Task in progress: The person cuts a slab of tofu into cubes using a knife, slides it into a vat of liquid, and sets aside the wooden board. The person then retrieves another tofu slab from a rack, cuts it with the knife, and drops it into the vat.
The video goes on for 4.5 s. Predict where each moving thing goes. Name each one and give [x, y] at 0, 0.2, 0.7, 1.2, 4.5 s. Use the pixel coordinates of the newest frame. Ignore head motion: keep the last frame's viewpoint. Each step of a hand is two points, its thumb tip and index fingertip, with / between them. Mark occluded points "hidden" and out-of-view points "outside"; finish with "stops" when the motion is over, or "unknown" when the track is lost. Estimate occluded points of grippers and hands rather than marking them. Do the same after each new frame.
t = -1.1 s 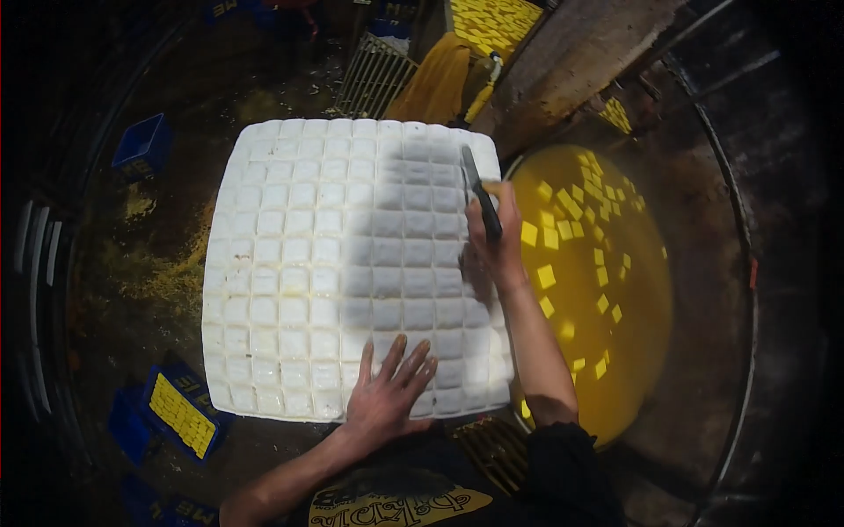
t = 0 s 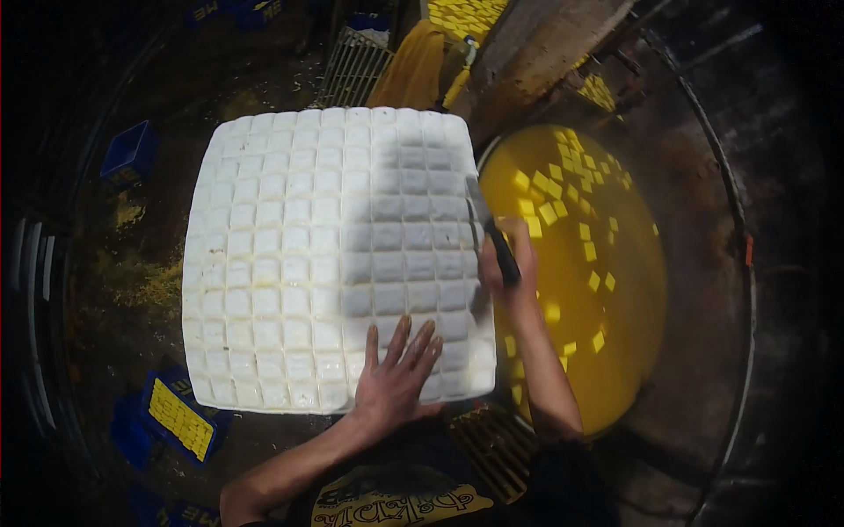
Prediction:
black-handled knife: [491, 228] [455, 138] [478, 371] [413, 500] hidden
left hand: [440, 409]/[436, 343] [444, 402]/[438, 339] [443, 407]/[435, 344] [454, 436]/[432, 381] [241, 136]/[263, 113]
right hand: [489, 250]/[497, 233] [454, 148]/[460, 137] [475, 387]/[486, 369] [404, 500]/[411, 489] [204, 398]/[226, 392]

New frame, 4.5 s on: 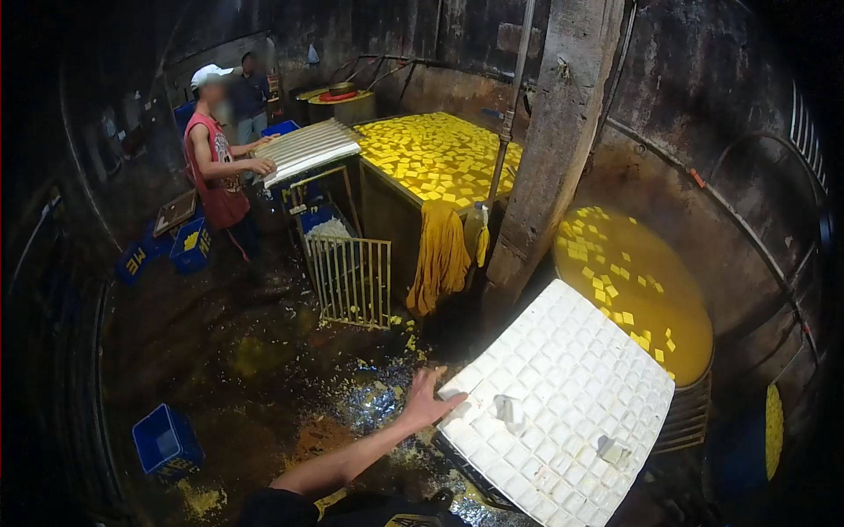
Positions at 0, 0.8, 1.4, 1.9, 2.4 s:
white tofu slab: [561, 406] [568, 404] [621, 357] [633, 349] [655, 353]
wooden board: hidden hidden hidden [623, 376] [651, 359]
left hand: [465, 401]/[444, 373] [481, 402]/[470, 379] [577, 331]/[565, 333] [592, 310]/[571, 305] [517, 363]/[504, 355]
right hand: outside/[587, 525] [602, 522]/[607, 505] [673, 439]/[671, 426] [687, 409]/[686, 397] [713, 370]/[712, 361]

